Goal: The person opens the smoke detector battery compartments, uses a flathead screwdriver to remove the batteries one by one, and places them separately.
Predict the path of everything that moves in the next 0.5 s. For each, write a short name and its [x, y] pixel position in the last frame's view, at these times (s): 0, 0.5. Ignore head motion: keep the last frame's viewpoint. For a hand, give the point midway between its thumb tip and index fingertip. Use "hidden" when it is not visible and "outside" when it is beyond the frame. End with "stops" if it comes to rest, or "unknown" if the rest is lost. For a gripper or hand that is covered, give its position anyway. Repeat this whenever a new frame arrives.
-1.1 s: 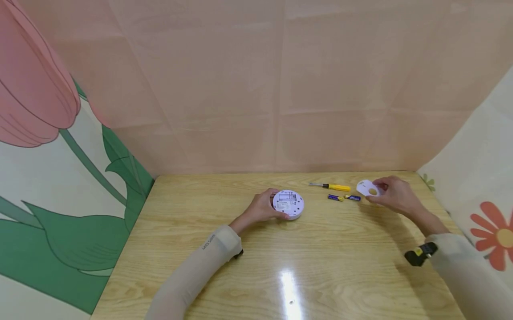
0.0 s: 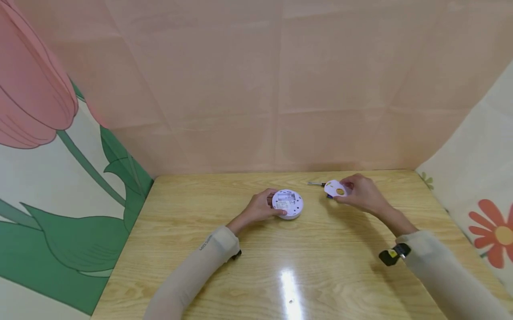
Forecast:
white plastic smoke detector cover plate: [336, 188] [322, 190]
right hand: [347, 192] [334, 194]

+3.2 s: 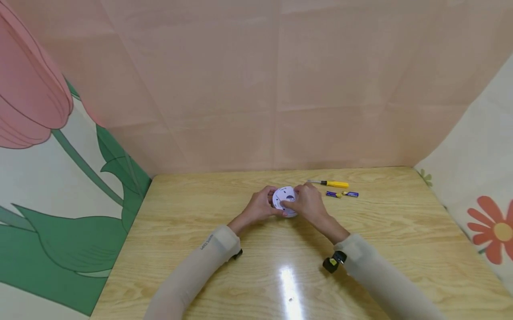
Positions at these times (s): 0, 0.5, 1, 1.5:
right hand: [297, 202] [296, 202] [300, 193] [309, 195]

